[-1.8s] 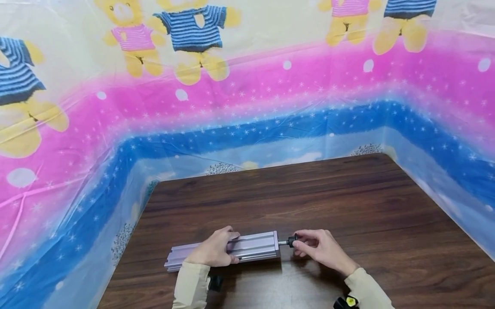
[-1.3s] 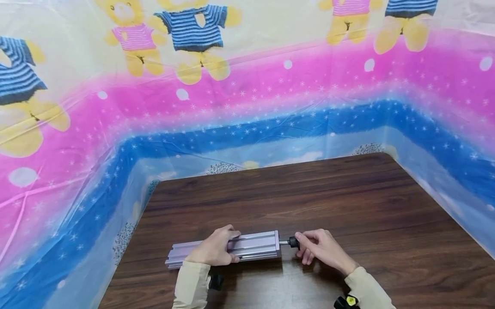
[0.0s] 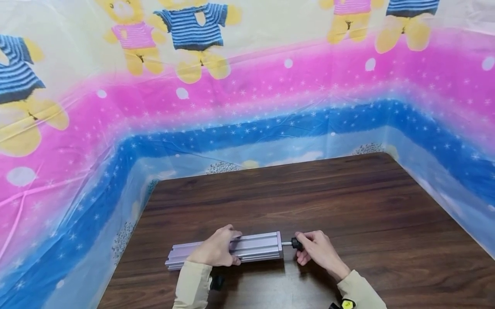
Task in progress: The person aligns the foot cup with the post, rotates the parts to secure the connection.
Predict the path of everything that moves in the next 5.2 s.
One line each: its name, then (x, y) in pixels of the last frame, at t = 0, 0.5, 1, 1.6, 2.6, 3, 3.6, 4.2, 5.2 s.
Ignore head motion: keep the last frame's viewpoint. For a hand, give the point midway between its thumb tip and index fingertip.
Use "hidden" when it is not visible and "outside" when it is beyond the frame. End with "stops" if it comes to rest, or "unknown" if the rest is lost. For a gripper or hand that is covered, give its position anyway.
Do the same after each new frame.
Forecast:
silver aluminum extrusion post: (227, 251) (226, 247) (225, 241) (225, 242) (224, 247) stops
black foot cup with threaded stem: (295, 243) (296, 242) (295, 233) (293, 233) (291, 236) stops
right hand: (287, 235) (289, 236) (291, 224) (289, 227) (286, 230) (286, 230) (283, 233) stops

